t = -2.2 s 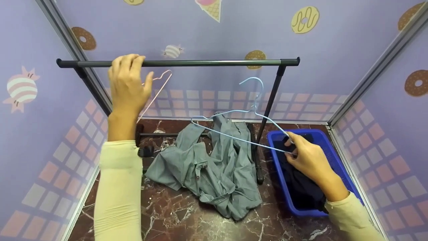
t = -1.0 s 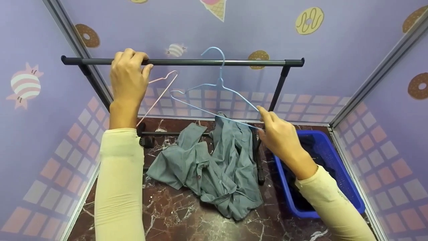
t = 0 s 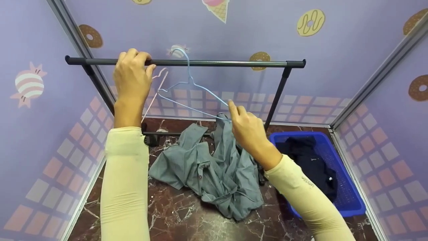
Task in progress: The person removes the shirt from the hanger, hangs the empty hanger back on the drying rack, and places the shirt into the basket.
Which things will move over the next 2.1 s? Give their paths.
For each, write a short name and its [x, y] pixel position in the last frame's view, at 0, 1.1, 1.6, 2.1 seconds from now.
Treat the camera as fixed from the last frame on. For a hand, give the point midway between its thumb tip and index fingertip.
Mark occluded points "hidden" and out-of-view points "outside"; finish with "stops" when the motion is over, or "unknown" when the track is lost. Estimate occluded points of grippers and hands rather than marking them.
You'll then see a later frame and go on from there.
light blue hanger: [192, 95] [168, 103] [169, 103] [176, 120]
right hand: [231, 106] [202, 115] [201, 131] unknown

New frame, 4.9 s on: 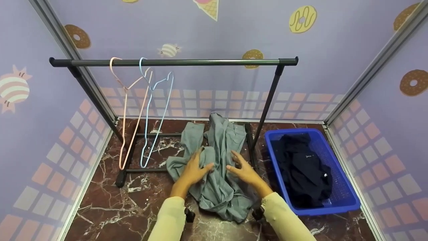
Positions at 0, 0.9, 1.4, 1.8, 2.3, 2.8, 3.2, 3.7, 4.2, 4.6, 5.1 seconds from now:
gray-green shirt: [217, 167] [219, 167] [216, 167] [215, 167] [218, 164] [220, 156] [217, 152] [217, 151] [216, 152] [216, 152] [220, 151]
left hand: [205, 151] [214, 155] [195, 147] [190, 152] [198, 152] [206, 157] [201, 154] [206, 155] [205, 153] [204, 150] [209, 141]
right hand: [227, 155] [220, 163] [230, 180] [229, 193] [235, 178] [230, 155] [221, 143] [228, 138] [224, 142] [222, 144] [228, 142]

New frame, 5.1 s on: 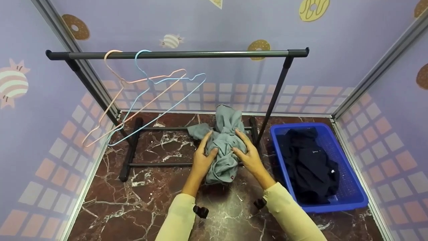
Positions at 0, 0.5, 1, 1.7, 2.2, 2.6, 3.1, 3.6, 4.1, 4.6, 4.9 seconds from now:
gray-green shirt: [224, 146] [230, 148] [244, 151] [287, 153] [310, 153] [301, 153] [299, 154] [299, 154] [301, 154] stops
left hand: [212, 136] [220, 137] [234, 140] [281, 141] [301, 137] [293, 140] [280, 141] [245, 140] [221, 147] [212, 149] [209, 148]
right hand: [232, 137] [237, 141] [251, 145] [299, 144] [319, 139] [306, 138] [306, 143] [295, 145] [292, 156] [293, 162] [292, 158]

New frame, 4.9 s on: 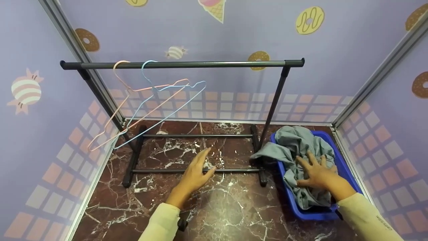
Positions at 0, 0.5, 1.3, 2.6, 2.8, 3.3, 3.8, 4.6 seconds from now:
gray-green shirt: [302, 163] [304, 163] [305, 163] [306, 164] [306, 164] [307, 164] [307, 166] [307, 171]
right hand: [292, 166] [273, 149] [274, 146] [286, 173] [286, 175] [285, 162] [287, 136] [278, 152]

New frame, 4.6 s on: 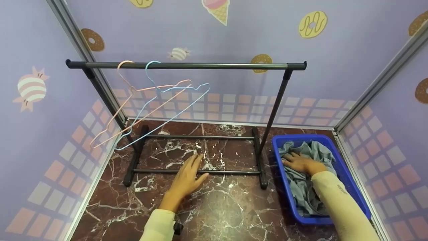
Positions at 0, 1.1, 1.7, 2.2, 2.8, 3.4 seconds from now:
right hand: [279, 155] [305, 154] [307, 151] [297, 161] [292, 170] unknown

